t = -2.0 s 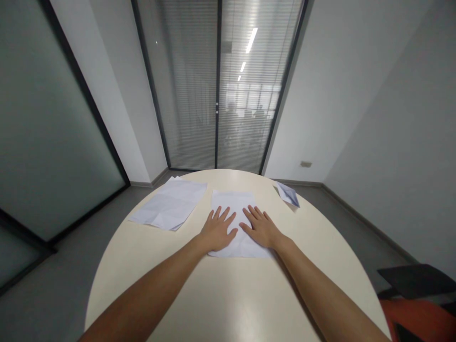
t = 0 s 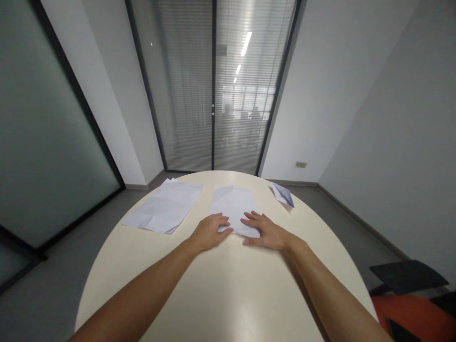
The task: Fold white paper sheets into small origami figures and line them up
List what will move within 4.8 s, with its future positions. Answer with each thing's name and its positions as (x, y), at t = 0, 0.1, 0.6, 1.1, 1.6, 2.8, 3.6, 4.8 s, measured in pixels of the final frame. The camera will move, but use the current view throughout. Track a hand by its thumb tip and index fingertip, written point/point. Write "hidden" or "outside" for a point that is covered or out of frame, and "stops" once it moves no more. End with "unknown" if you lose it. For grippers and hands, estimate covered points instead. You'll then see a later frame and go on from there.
white paper sheet: (235, 212) (235, 211) (241, 207) (241, 206) (241, 205) (241, 207) (238, 221) (233, 221)
left hand: (231, 230)/(231, 226) (231, 228)/(231, 227) (224, 219)/(223, 218) (218, 209)/(217, 213) (220, 211)/(219, 211) (221, 215)/(217, 203) (227, 230)/(229, 214) (221, 219)/(225, 214)
right hand: (245, 244)/(241, 219) (248, 241)/(242, 222) (262, 210)/(264, 219) (262, 211)/(260, 213) (262, 209)/(267, 216) (263, 210)/(263, 203) (254, 218)/(251, 217) (241, 229)/(236, 217)

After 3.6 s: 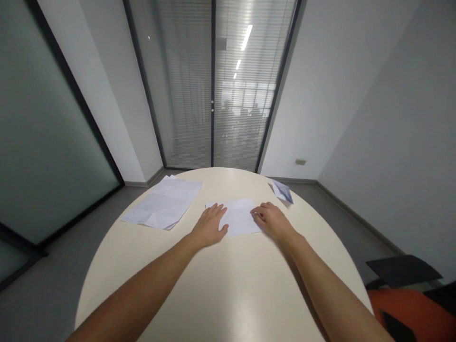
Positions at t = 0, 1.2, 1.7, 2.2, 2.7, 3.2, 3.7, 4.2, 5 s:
white paper sheet: (237, 217) (232, 217) (232, 220) (233, 223) (230, 219) (230, 215) (228, 213) (230, 212) (240, 239)
left hand: (227, 226)/(228, 210) (220, 215)/(225, 210) (225, 220)/(226, 211) (230, 226)/(229, 212) (228, 223)/(228, 211) (222, 217)/(223, 207) (220, 216)/(222, 209) (228, 223)/(230, 217) (231, 237)/(236, 231)
right hand: (254, 214)/(250, 213) (241, 224)/(235, 214) (237, 230)/(234, 221) (237, 228)/(235, 211) (232, 235)/(229, 215) unknown

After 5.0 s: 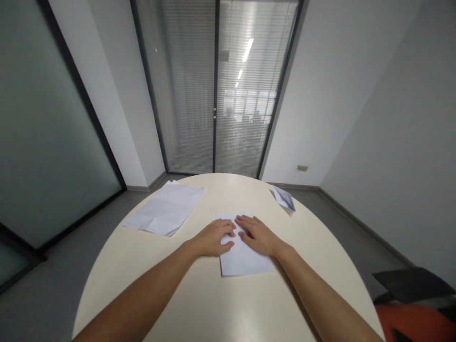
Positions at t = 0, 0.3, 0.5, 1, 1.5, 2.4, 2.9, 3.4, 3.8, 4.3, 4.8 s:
white paper sheet: (242, 247) (242, 245) (235, 231) (232, 222) (229, 215) (231, 215) (230, 214) (230, 215) (231, 214) (231, 222) (231, 226)
left hand: (232, 245)/(237, 238) (234, 245)/(238, 228) (230, 234)/(231, 220) (228, 231)/(232, 225) (228, 229)/(229, 226) (228, 228)/(229, 230) (226, 225)/(226, 229) (226, 227)/(231, 224) (231, 231)/(235, 227) (231, 242)/(238, 233) (229, 240)/(239, 233)
right hand: (240, 234)/(234, 221) (242, 229)/(240, 217) (237, 233)/(232, 223) (241, 229)/(238, 220) (239, 243)/(235, 227) (245, 224)/(245, 232) (246, 219)/(246, 224) (246, 221)/(242, 216) (240, 227)/(235, 225) (240, 235)/(236, 224) (243, 230)/(240, 221)

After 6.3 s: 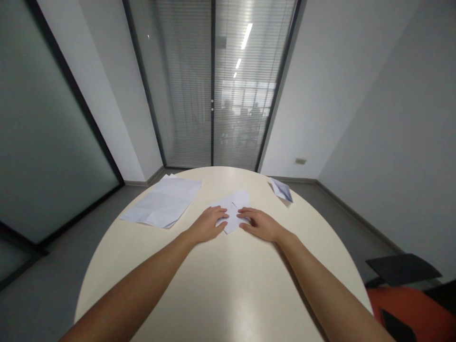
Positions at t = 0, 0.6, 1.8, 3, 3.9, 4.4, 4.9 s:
white paper sheet: (232, 209) (232, 206) (232, 209) (234, 213) (233, 212) (233, 214) (232, 231)
left hand: (225, 223)/(229, 217) (225, 216)/(226, 218) (217, 213)/(221, 210) (229, 222)/(228, 213) (225, 222)/(227, 217) (222, 220)/(230, 220) (228, 227)/(234, 219)
right hand: (241, 225)/(236, 217) (244, 217)/(243, 219) (242, 224)/(236, 222) (233, 234)/(229, 214) (245, 221)/(240, 218) (243, 224)/(238, 216) (239, 226)/(233, 221)

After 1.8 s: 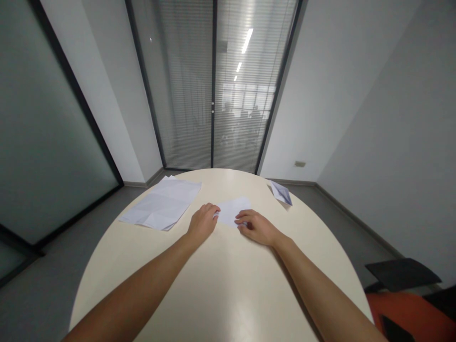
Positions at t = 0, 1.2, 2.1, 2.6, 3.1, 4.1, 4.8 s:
white paper sheet: (231, 212) (233, 216) (232, 215) (232, 217) (231, 234) (233, 241) (230, 230)
left hand: (216, 216)/(220, 213) (228, 225)/(227, 216) (224, 225)/(226, 220) (221, 223)/(229, 223) (227, 230)/(233, 222) (230, 236)/(237, 224) (226, 222)/(227, 219)
right hand: (241, 227)/(235, 225) (232, 238)/(228, 216) (244, 224)/(239, 221) (242, 227)/(237, 219) (238, 229)/(232, 224) (237, 226)/(229, 220) (238, 229)/(234, 217)

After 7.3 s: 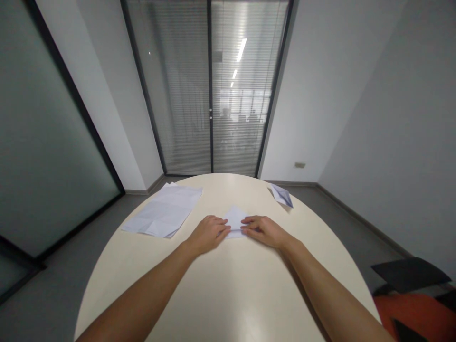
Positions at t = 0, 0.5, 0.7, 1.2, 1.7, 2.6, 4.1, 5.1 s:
white paper sheet: (235, 224) (238, 226) (237, 225) (237, 226) (238, 225) (235, 224) (234, 237) (231, 221)
left hand: (230, 231)/(232, 231) (226, 226)/(229, 225) (225, 223)/(226, 227) (221, 224)/(225, 221) (219, 225)/(227, 222) (231, 230)/(232, 225) (227, 233)/(235, 229) (234, 238)/(233, 230)
right hand: (244, 231)/(241, 233) (252, 223)/(252, 226) (253, 220)/(254, 225) (256, 218)/(254, 219) (256, 220)/(250, 215) (239, 235)/(238, 218) (251, 227)/(239, 222) (247, 233)/(241, 230)

